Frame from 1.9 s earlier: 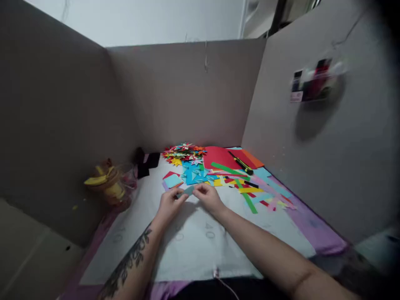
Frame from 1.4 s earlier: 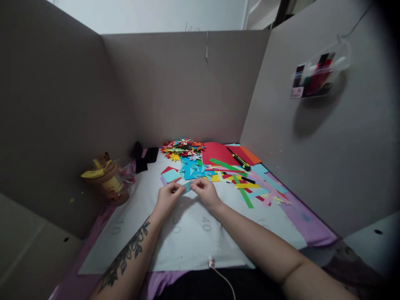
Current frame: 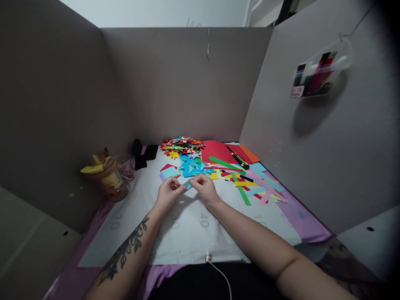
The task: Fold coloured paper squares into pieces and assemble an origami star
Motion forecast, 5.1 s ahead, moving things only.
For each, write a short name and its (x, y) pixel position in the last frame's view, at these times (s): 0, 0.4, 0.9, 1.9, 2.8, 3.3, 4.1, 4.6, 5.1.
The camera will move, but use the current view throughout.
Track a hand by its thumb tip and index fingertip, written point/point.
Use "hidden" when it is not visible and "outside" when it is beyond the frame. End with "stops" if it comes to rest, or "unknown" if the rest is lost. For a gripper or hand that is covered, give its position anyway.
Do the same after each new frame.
right hand: (191, 181)/(196, 184) (192, 181)/(197, 177) (193, 180)/(196, 178) (193, 181)/(196, 178) (186, 186)/(191, 177) (201, 173)/(205, 169) (194, 178)/(197, 181) (190, 184)/(192, 186) (191, 182)/(194, 184)

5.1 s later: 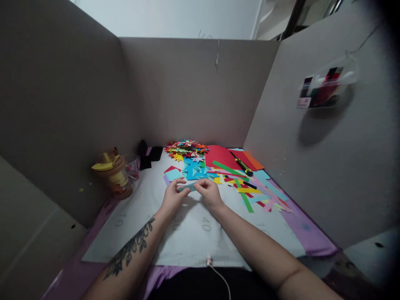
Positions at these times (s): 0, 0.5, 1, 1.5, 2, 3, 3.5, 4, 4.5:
left hand: (190, 190)/(186, 184) (191, 191)/(187, 185) (190, 190)/(185, 184) (190, 189)/(184, 184) (189, 191)/(185, 185) (191, 188)/(191, 190) stops

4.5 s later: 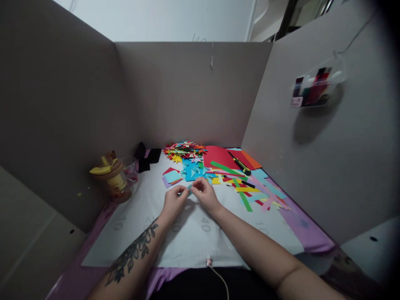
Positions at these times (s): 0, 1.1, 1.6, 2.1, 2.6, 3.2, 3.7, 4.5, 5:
right hand: (192, 188)/(195, 186) (194, 188)/(194, 189) (193, 187)/(194, 189) (192, 188)/(195, 184) (190, 190)/(193, 183) (195, 184)/(199, 181) (192, 188)/(195, 182) (192, 187)/(193, 184) (191, 192)/(191, 195)

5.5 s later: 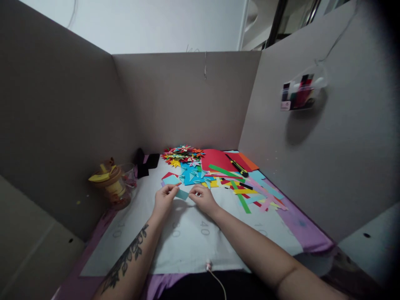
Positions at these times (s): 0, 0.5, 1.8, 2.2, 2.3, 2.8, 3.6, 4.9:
left hand: (176, 187)/(177, 189) (187, 194)/(188, 199) (170, 184)/(172, 188) (173, 185)/(175, 190) (174, 186)/(176, 190) (184, 192)/(182, 185) (180, 197)/(176, 189) (184, 216)/(186, 215)
right hand: (191, 194)/(191, 197) (190, 194)/(189, 197) (191, 195)/(189, 186) (190, 196)/(188, 188) (191, 197)/(187, 188) (193, 192)/(192, 192) (186, 204)/(180, 202) (192, 203)/(190, 207)

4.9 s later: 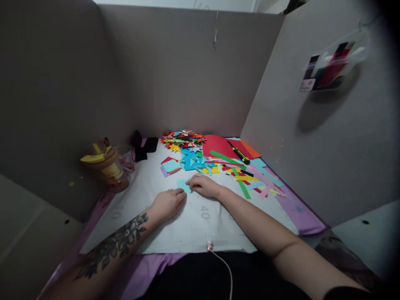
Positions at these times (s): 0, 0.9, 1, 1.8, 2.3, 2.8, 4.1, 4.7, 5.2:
left hand: (185, 200)/(186, 199) (184, 199)/(186, 198) (184, 198)/(187, 196) (186, 198)/(186, 198) (186, 198)/(186, 198) (175, 193)/(181, 192) (179, 187)/(178, 189) (179, 186)/(178, 189) (176, 186)/(177, 185)
right hand: (192, 188)/(190, 191) (187, 185)/(188, 186) (187, 185)/(188, 186) (189, 184)/(188, 184) (195, 183)/(189, 183) (191, 191)/(184, 193) (191, 196)/(182, 196) (192, 195)/(182, 195) (188, 196)/(178, 193)

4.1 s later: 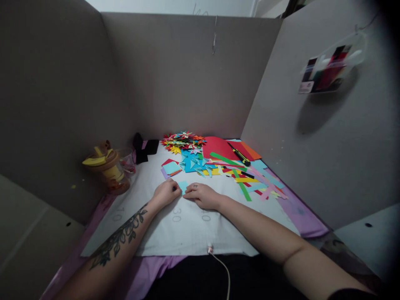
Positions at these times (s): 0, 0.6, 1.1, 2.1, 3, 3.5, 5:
left hand: (180, 189)/(178, 191) (180, 188)/(178, 191) (177, 189)/(177, 187) (172, 182)/(174, 181) (180, 185)/(180, 182) (177, 186)/(175, 185) (181, 201)/(189, 202)
right hand: (191, 198)/(183, 199) (192, 197)/(183, 197) (189, 198)/(179, 195) (194, 186)/(188, 185) (187, 185)/(184, 181) (183, 186)/(183, 177) (190, 187)/(191, 189)

